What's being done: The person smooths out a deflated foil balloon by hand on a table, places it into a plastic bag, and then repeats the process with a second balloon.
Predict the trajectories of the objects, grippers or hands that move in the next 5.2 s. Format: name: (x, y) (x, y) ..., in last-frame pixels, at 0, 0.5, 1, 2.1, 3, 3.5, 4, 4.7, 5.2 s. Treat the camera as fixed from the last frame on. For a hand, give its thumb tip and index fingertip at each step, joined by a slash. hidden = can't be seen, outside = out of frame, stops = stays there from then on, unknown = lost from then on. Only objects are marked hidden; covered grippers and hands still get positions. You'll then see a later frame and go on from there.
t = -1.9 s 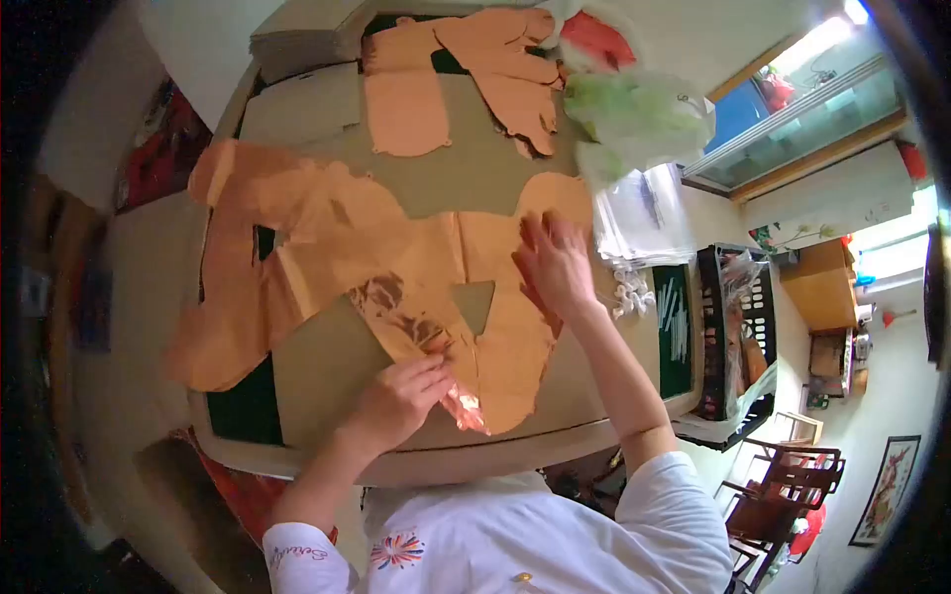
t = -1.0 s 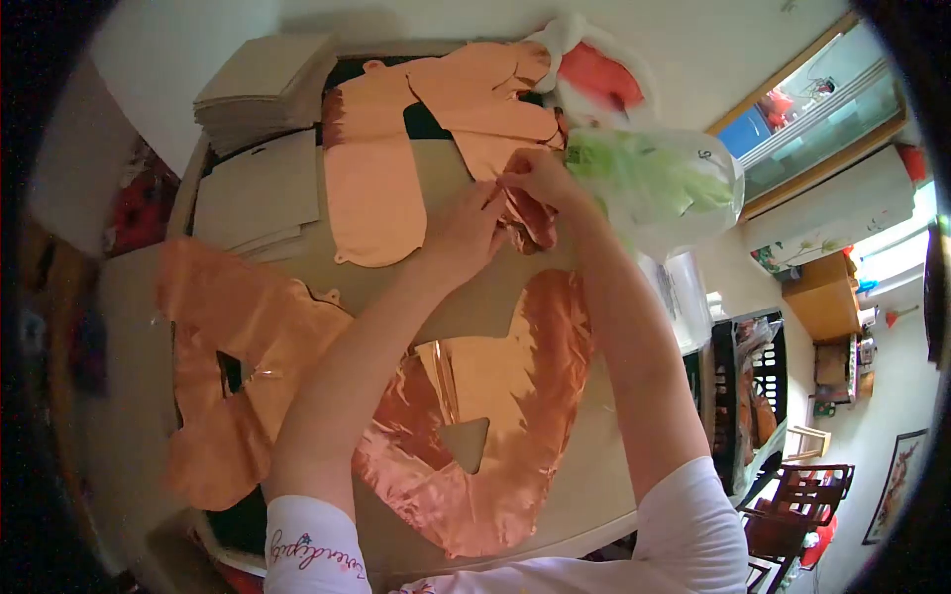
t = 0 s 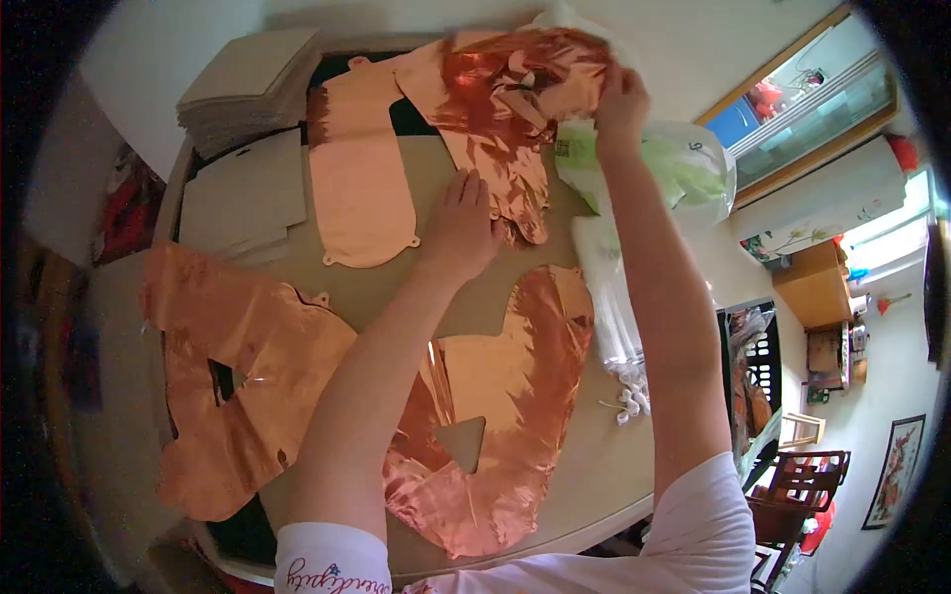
heart-shaped rose gold foil balloon: (520, 89) (534, 166) (506, 427) (474, 471) stops
left hand: (495, 221)/(479, 180) (498, 161)/(498, 153) (529, 487)/(528, 467) (447, 528)/(446, 496) (473, 509)/(476, 476) (458, 505)/(457, 473) (475, 510)/(479, 475) (473, 511)/(473, 476) (442, 500)/(433, 464)
right hand: (612, 63)/(607, 74) (560, 112)/(567, 119) (504, 375)/(497, 339) (514, 396)/(516, 358) (551, 357)/(548, 322) (553, 359)/(548, 331) (552, 357)/(550, 326) (546, 368)/(548, 333) (458, 444)/(450, 409)

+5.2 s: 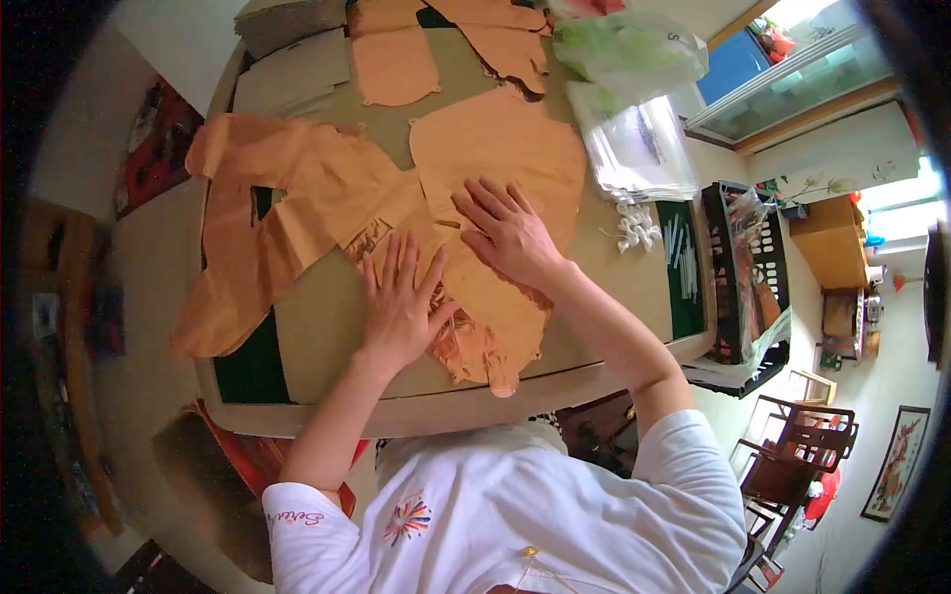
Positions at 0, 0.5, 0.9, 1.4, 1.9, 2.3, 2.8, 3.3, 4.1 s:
rose gold foil letter balloon: (394, 53) (394, 53) (394, 53) (394, 53) (394, 53) (394, 53) (387, 40) (439, 179) (469, 223)
left hand: (450, 304)/(444, 248) (449, 304)/(445, 256) (450, 305)/(444, 257) (449, 307)/(444, 258) (448, 306)/(443, 256) (390, 121)/(393, 99) (389, 62)/(392, 54) (475, 278)/(481, 258) (487, 373)/(493, 361)
right hand: (468, 236)/(462, 199) (460, 242)/(449, 202) (459, 247)/(448, 205) (508, 112)/(503, 93) (527, 98)/(525, 88) (423, 87)/(410, 75) (417, 90)/(416, 66) (459, 45)/(444, 59) (551, 132)/(560, 120)

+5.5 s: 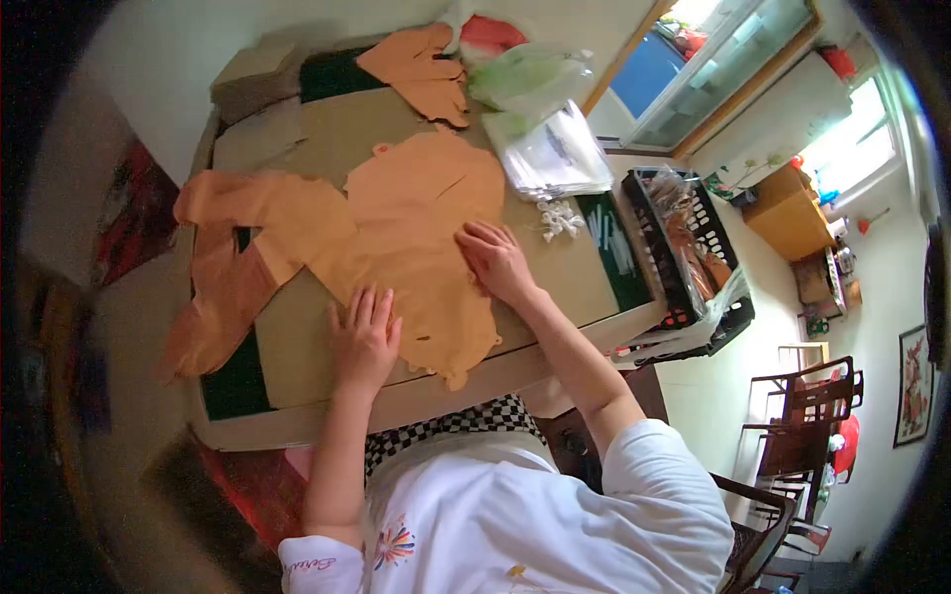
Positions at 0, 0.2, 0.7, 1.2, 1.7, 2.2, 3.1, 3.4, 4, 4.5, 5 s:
clear plastic bag: hidden hidden (659, 206) (659, 206) (659, 206) (659, 206) (671, 199) (686, 201) (433, 392) (366, 398) (374, 316)
stack of rose gold foil balloons: hidden hidden hidden hidden hidden hidden (666, 213) (675, 210) (450, 387) (381, 393) (387, 313)
left hand: (397, 322)/(388, 292) (393, 321)/(385, 292) (395, 321)/(387, 288) (400, 322)/(395, 289) (412, 334)/(404, 302) (400, 325)/(383, 285) (389, 369)/(373, 339) (388, 372)/(373, 345) (420, 323)/(498, 312) (314, 369)/(368, 346) (285, 367)/(309, 334)
right hand: (472, 254)/(465, 230) (459, 257)/(452, 232) (435, 266)/(428, 242) (454, 251)/(448, 224) (470, 243)/(465, 219) (501, 241)/(501, 231) (665, 202)/(666, 213) (744, 171)/(740, 177) (428, 514)/(424, 498) (496, 316)/(491, 303) (506, 275)/(502, 271)

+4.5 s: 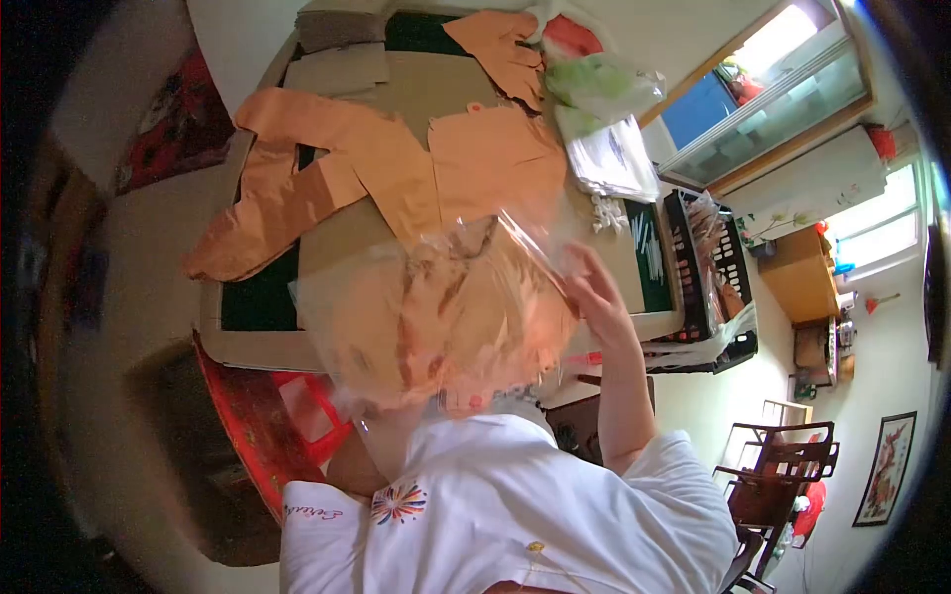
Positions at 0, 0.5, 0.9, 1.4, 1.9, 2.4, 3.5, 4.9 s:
clear plastic bag: (438, 315) (470, 237) (473, 240) (488, 214) (453, 201) (539, 159) (457, 172) (534, 308)
stack of rose gold foil balloons: (443, 319) (470, 244) (472, 246) (482, 225) (475, 218) (529, 179) (480, 194) (528, 293)
left hand: (386, 278)/(449, 267) (351, 272)/(384, 246) (368, 260)/(385, 242) (350, 236)/(359, 226) (286, 217)/(279, 203) (536, 247)/(543, 226) (435, 266)/(455, 191) (456, 225)/(481, 275)
right hand: (563, 272)/(558, 261) (579, 237)/(574, 235) (582, 235)/(567, 214) (603, 212)/(586, 186) (566, 196)/(546, 186) (550, 174)/(534, 150) (482, 274)/(468, 209) (596, 260)/(576, 225)

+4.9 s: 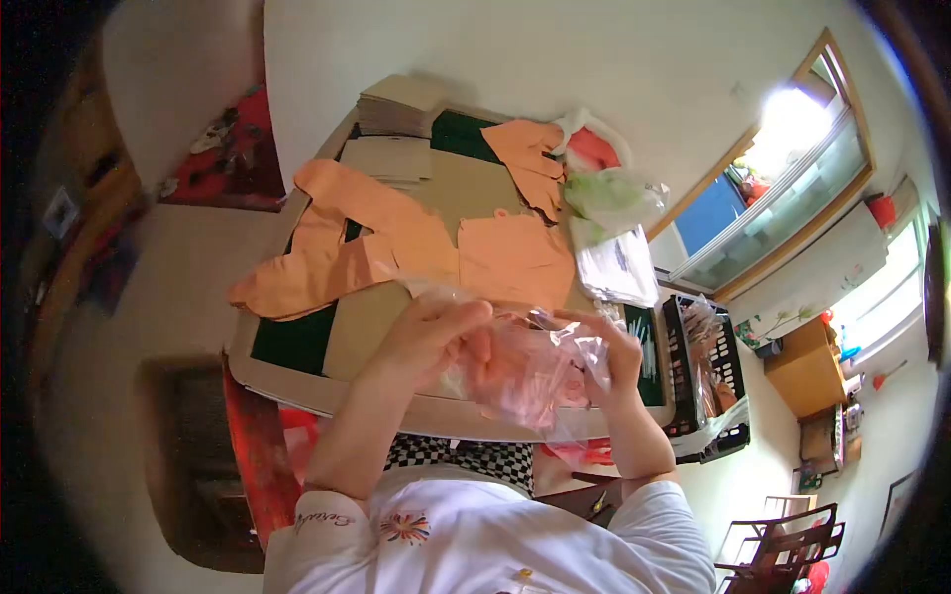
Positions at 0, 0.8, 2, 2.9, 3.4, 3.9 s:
clear plastic bag: (520, 364) (528, 301) (441, 309) (399, 311) (515, 348) (511, 352)
stack of rose gold foil balloons: (520, 361) (549, 309) (476, 305) (414, 316) (263, 253) (336, 251)
left hand: (475, 305)/(487, 343) (491, 317)/(485, 309) (390, 331)/(400, 316) (362, 306)/(369, 286) (231, 279)/(239, 273) (293, 262)/(303, 264)
right hand: (573, 341)/(561, 316) (632, 295)/(620, 293) (557, 249)/(543, 252) (520, 234)/(525, 200) (611, 289)/(614, 275) (589, 281)/(586, 275)

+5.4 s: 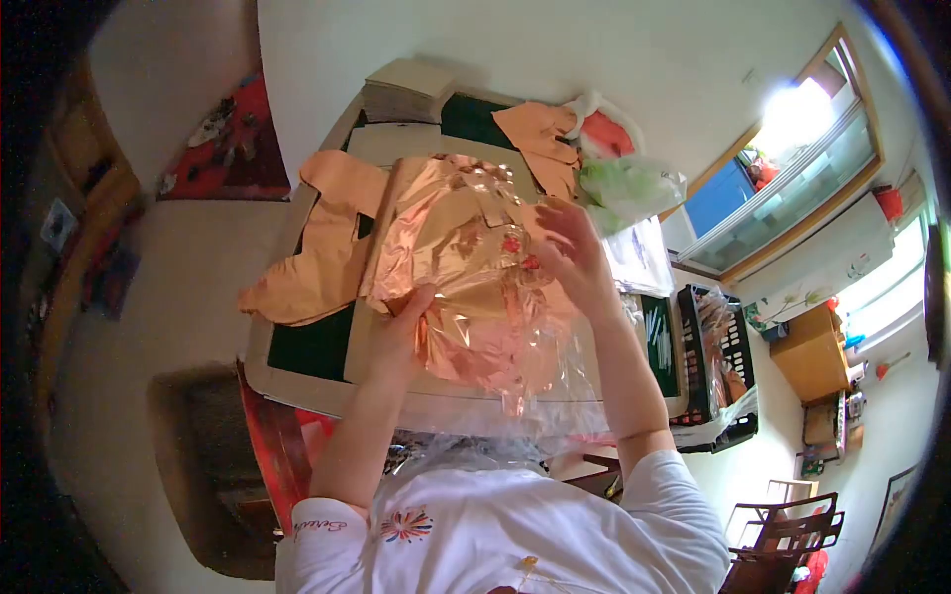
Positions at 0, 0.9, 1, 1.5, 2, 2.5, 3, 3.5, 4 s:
stack of rose gold foil balloons: (453, 260) (477, 284) (470, 291) (419, 266) (376, 228) (373, 187) (415, 213) (432, 215) (459, 241)
left hand: (425, 290)/(417, 272) (422, 262)/(417, 219) (437, 271)/(446, 231) (360, 223)/(395, 211) (356, 208)/(371, 204) (376, 186)/(381, 195) (423, 213)/(424, 206) (367, 202)/(377, 197) (404, 195)/(408, 195)
right hand: (534, 240)/(547, 208) (512, 263)/(509, 269) (509, 264)/(506, 272) (493, 270)/(478, 237) (479, 320)/(477, 300) (528, 234)/(539, 207) (436, 167)/(433, 147) (502, 260)/(504, 267) (485, 202)/(492, 170)

